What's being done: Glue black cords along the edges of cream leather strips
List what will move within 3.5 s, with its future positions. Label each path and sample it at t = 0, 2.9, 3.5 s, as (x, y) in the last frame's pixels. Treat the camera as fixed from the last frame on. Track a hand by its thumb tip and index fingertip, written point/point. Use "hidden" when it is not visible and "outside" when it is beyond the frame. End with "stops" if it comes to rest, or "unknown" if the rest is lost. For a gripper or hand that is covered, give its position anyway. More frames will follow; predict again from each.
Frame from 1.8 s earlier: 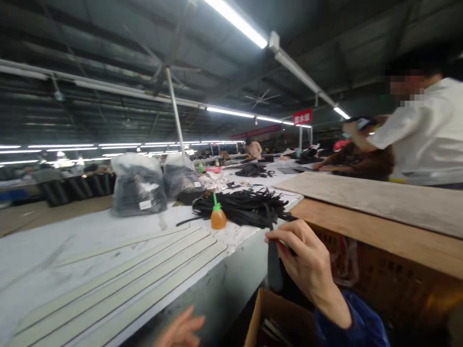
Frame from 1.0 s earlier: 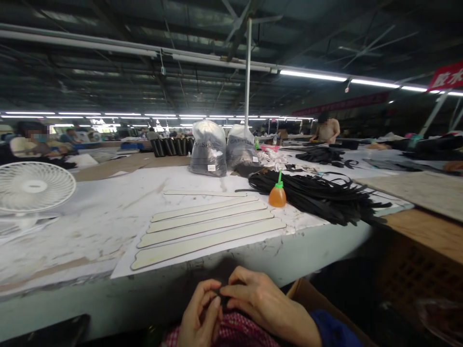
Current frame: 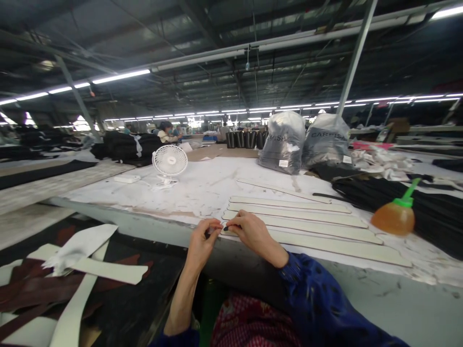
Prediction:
flat black cord: (226, 228) outside (229, 231)
right hand: (230, 226)/(225, 226) (379, 242)/(367, 239) (232, 229)/(228, 233)

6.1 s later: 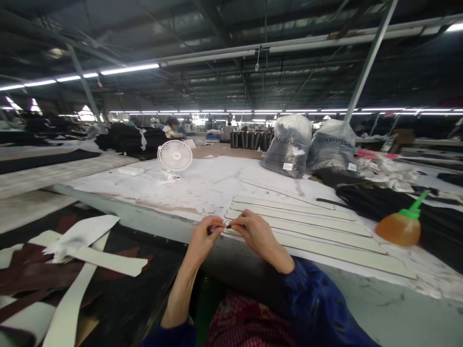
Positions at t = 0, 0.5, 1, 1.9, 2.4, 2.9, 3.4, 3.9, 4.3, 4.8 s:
flat black cord: (229, 227) (226, 230) (226, 230) (226, 229) (225, 229) (225, 229) (229, 228) (244, 231) stops
left hand: (222, 227)/(223, 223) (220, 227)/(222, 222) (214, 223)/(218, 218) (219, 227)/(221, 223) (216, 229)/(223, 225) (215, 229)/(223, 224) (219, 232)/(229, 224) (218, 234)/(232, 226) (216, 235)/(232, 230) (222, 231)/(229, 225)
right hand: (232, 225)/(228, 226) (230, 229)/(226, 230) (230, 229)/(225, 231) (229, 229)/(225, 232) (230, 228)/(225, 231) (230, 229)/(226, 233) (231, 230)/(226, 227) (261, 230)/(251, 231) (264, 235)/(249, 235) (263, 235)/(248, 237)

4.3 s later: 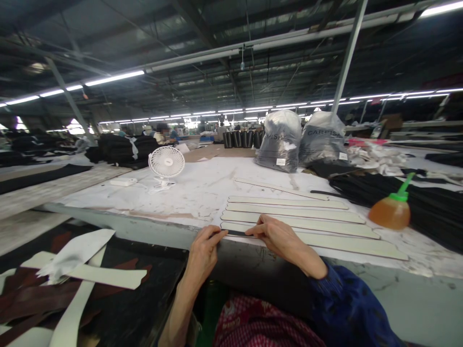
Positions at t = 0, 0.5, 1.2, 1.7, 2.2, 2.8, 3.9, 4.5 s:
flat black cord: (239, 233) (238, 233) (239, 234) (238, 233) (238, 232) (238, 233) (249, 234) (280, 239)
left hand: (212, 239)/(228, 232) (218, 234)/(225, 227) (220, 233)/(227, 233) (207, 233)/(214, 230) (217, 232)/(219, 221) (217, 232)/(215, 218) (245, 235)/(251, 230) (244, 237)/(260, 235)
right hand: (260, 234)/(245, 234) (259, 234)/(245, 236) (259, 234)/(246, 237) (257, 232)/(245, 236) (257, 233)/(246, 238) (257, 233)/(247, 237) (259, 233)/(246, 233) (299, 239)/(281, 241)

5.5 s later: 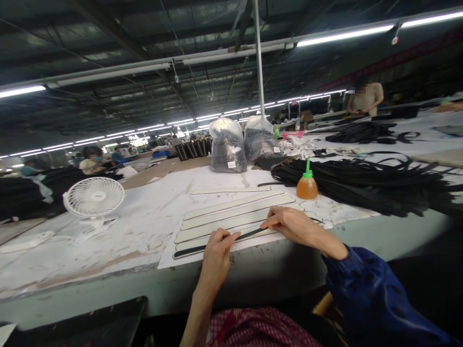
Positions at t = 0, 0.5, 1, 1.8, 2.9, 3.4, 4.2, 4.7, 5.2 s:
flat black cord: (250, 234) (253, 236) (251, 236) (266, 233) (247, 238) (249, 236) (247, 237) stops
left hand: (230, 240)/(241, 233) (229, 242)/(244, 238) (239, 234)/(250, 232) (256, 236)/(272, 230) (282, 228)/(297, 222) stops
right hand: (271, 224)/(260, 228) (275, 228)/(264, 232) (275, 229)/(263, 233) (297, 224)/(285, 226) (321, 214)/(312, 215) (319, 217)/(311, 214) (318, 216)/(312, 215) (320, 225)/(315, 222) (320, 225)/(315, 225)

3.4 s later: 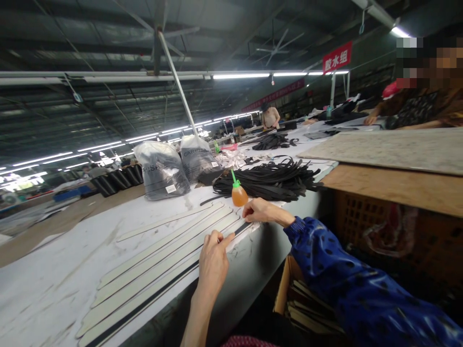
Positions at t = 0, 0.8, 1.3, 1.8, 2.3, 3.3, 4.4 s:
flat black cord: (190, 269) (189, 270) (185, 274) (185, 274) (184, 274) (183, 273) (207, 303)
cream leather strip: (190, 271) (190, 271) (190, 271) (190, 271) (190, 271) (177, 278) (204, 301)
left hand: (220, 243)/(234, 233) (221, 244)/(235, 234) (221, 245)/(233, 234) (221, 245)/(235, 235) (221, 244)/(234, 236) (221, 253)/(229, 235) (138, 338)/(164, 286)
right hand: (249, 220)/(244, 219) (249, 220)/(244, 220) (251, 226)/(248, 226) (252, 227)/(248, 228) (251, 227)/(249, 230) (238, 253)/(228, 235) (267, 271)/(247, 268)

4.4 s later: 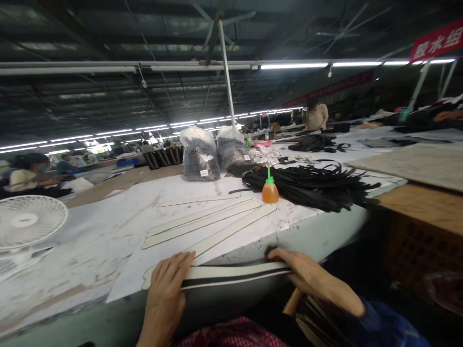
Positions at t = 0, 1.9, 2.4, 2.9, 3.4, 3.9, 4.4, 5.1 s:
cream leather strip: (224, 234) (224, 234) (208, 241) (217, 236) stops
flat black cord: hidden (310, 197) (321, 168) (281, 198) (230, 238) (220, 239) stops
right hand: (289, 273)/(268, 263) (303, 201)/(304, 199) (330, 159)/(324, 162) unknown

